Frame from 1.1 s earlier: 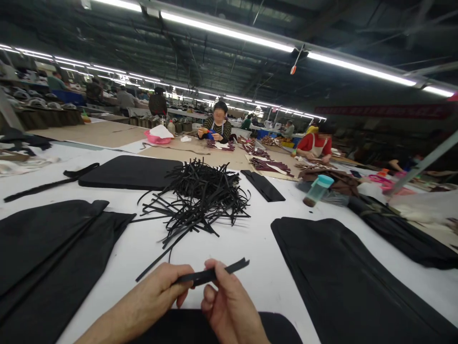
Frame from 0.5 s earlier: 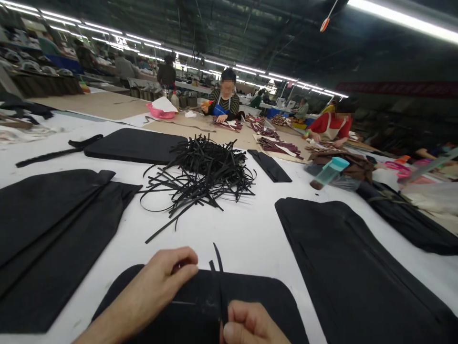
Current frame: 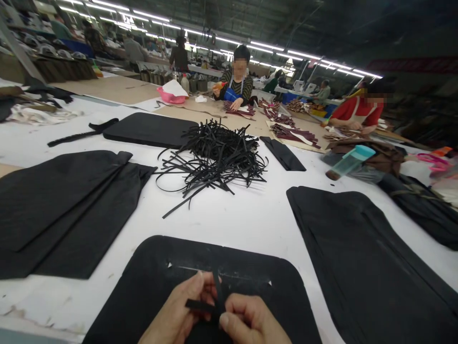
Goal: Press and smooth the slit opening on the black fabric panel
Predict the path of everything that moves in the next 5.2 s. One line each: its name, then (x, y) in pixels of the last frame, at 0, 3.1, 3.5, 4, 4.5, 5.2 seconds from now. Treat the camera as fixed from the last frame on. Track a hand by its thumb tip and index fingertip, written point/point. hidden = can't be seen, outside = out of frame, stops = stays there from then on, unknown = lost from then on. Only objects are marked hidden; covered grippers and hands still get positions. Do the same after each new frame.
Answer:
thin black strip: (204, 308) (212, 280) (218, 280) stops
left hand: (203, 269)/(221, 282) (167, 270)/(158, 281) (167, 265)/(160, 278) (159, 270)/(158, 277) (159, 269)/(157, 272) (194, 314)/(219, 296)
right hand: (216, 320)/(232, 337) (273, 288)/(277, 302) (270, 288)/(277, 305) unknown

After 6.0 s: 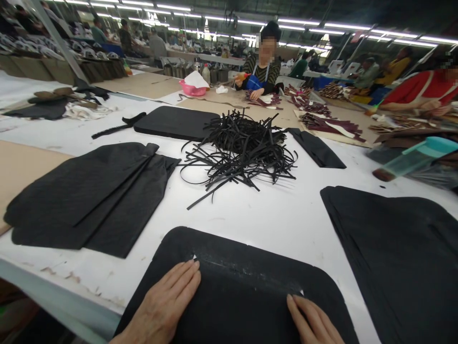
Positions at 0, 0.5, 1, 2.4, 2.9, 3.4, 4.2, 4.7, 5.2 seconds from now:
thin black strip: hidden hidden hidden (251, 273) (249, 267) stops
left hand: (175, 293)/(203, 276) (173, 289)/(198, 272) (222, 300)/(235, 285) (200, 253)/(197, 266) (193, 246)/(193, 256) (190, 249)/(191, 256) (188, 262)/(206, 255) unknown

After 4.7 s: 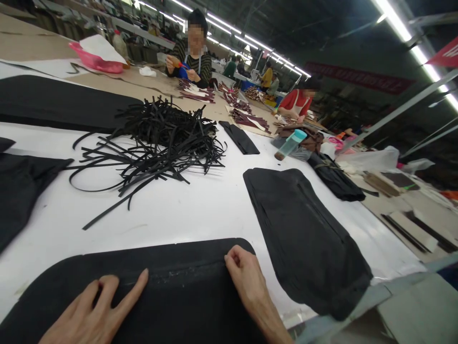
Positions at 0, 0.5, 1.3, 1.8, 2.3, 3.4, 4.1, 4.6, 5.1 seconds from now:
black fabric panel with slit: (172, 313) (172, 313) (172, 313) (172, 313) (172, 313) (160, 326) (168, 327) (164, 340) (177, 338)
right hand: (229, 256)/(231, 268) (230, 257)/(230, 264) (189, 283)/(179, 265) (206, 279)/(199, 260) (225, 279)/(208, 261) (205, 260)/(199, 264) (197, 240)/(190, 248) (204, 258)/(195, 276) (199, 241)/(196, 243)

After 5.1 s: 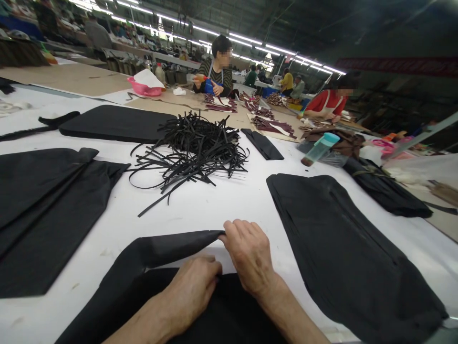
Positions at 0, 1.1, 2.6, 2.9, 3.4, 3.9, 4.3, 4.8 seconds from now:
black fabric panel with slit: (211, 311) (177, 308) (169, 312) (166, 312) (159, 315) (173, 318) (186, 315) (203, 312)
right hand: (228, 233)/(225, 234) (229, 281)/(216, 282) (189, 293)/(172, 276) (191, 291)/(173, 276) (193, 292)/(172, 277) (190, 292)/(176, 276) (210, 295)/(202, 288) (241, 297)/(231, 289)

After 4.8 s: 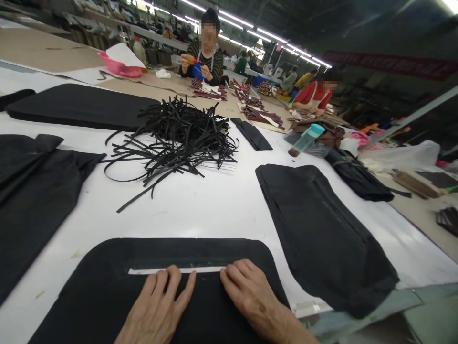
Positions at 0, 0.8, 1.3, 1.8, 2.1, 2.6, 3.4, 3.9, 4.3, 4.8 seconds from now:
black fabric panel with slit: (190, 309) (191, 299) (186, 294) (183, 296) (182, 298) (183, 302) (183, 304) (180, 305) (178, 307) (165, 309)
left hand: (167, 303)/(194, 273) (213, 291)/(225, 270) (218, 291)/(240, 272) (220, 285)/(245, 268) (219, 284)/(247, 272) (225, 276)/(233, 283) (174, 310)/(195, 281) (124, 309)/(147, 287) (106, 302)/(125, 280) (117, 272)/(140, 272)
right hand: (229, 285)/(220, 278) (263, 272)/(249, 269) (257, 259)/(255, 264) (257, 258)/(255, 263) (262, 258)/(256, 260) (262, 265)/(251, 258) (246, 285)/(227, 271) (247, 284)/(228, 270) (249, 286)/(229, 274) (166, 271)/(158, 278)

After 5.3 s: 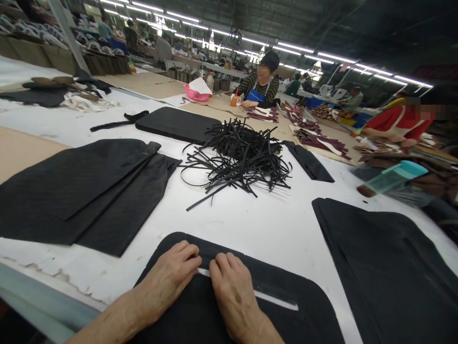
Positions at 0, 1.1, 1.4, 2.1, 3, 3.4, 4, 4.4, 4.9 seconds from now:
black fabric panel with slit: (225, 313) (224, 316) (222, 315) (227, 314) (226, 316) (233, 321) (238, 315) stops
left hand: (194, 265)/(202, 272) (198, 255)/(200, 265) (198, 254)/(200, 263) (200, 269)/(221, 265) (172, 266)/(194, 260) (211, 283)/(230, 276) (211, 289)/(229, 277) (212, 291)/(231, 277) (230, 292)/(254, 280)
right hand: (217, 275)/(211, 275) (238, 274)/(233, 281) (239, 272)/(232, 277) (240, 267)/(236, 273) (245, 270)/(238, 274) (242, 277)/(239, 272) (276, 289)/(274, 296) (278, 284)/(272, 289) (282, 281)/(276, 289)

